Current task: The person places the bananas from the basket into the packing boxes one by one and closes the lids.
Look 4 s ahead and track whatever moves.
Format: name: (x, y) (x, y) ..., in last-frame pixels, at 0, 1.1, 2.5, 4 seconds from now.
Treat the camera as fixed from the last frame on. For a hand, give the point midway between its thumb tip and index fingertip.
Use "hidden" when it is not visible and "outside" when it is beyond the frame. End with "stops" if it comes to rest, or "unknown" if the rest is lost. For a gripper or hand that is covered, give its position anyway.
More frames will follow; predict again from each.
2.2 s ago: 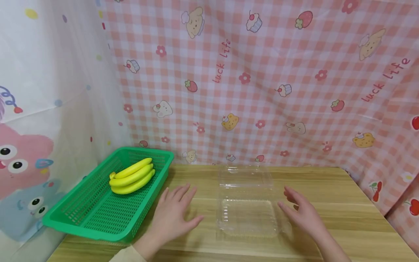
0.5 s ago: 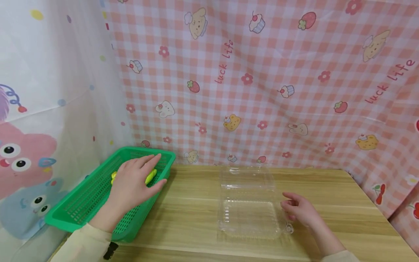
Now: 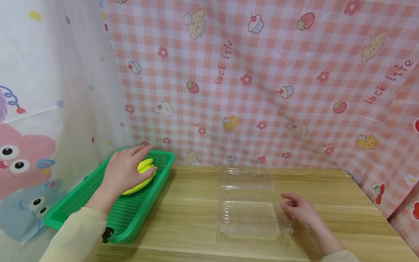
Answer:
left hand: (155, 157) (147, 155) (150, 166) (147, 169)

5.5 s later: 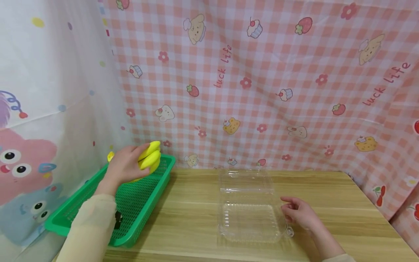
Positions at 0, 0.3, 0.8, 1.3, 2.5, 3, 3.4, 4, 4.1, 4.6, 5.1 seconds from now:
bunch of yellow bananas: (137, 161) (148, 159) (172, 161) (194, 171) (245, 198) (254, 208) (253, 211) (251, 213) stops
left hand: (151, 155) (160, 154) (181, 158) (202, 169) (250, 195) (259, 205) (260, 207) (261, 209) (261, 208) (259, 206) (260, 205)

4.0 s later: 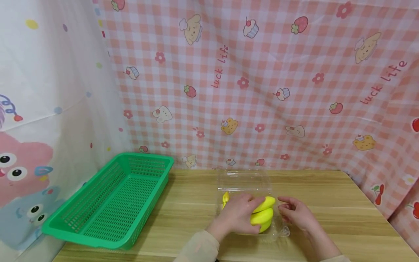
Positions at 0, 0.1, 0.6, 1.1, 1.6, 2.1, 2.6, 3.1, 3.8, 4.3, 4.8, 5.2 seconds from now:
left hand: (259, 209) (259, 208) (258, 206) (258, 205) (250, 198) (232, 186) (216, 179) (211, 178) (210, 178) (214, 175) (213, 173) (213, 170)
right hand: (275, 200) (275, 200) (275, 200) (275, 200) (275, 200) (276, 196) (276, 186) (275, 181) (273, 178) (270, 176) (270, 174) (268, 169)

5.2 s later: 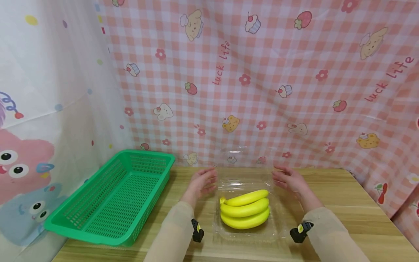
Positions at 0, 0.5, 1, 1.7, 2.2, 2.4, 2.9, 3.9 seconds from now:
clear plastic clamshell box: (246, 200) (246, 199) (246, 200) (246, 202) (246, 204) (247, 206) (247, 209) (248, 211)
left hand: (214, 168) (214, 168) (214, 169) (214, 174) (213, 180) (213, 182) (213, 189) (213, 200)
right hand: (270, 167) (269, 167) (272, 169) (274, 176) (276, 181) (276, 183) (278, 190) (278, 202)

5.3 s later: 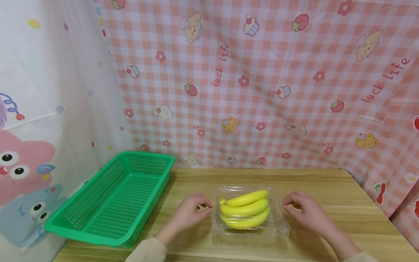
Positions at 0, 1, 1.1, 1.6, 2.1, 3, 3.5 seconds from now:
left hand: (211, 206) (213, 212) stops
right hand: (278, 203) (280, 211) (280, 212) (279, 215) stops

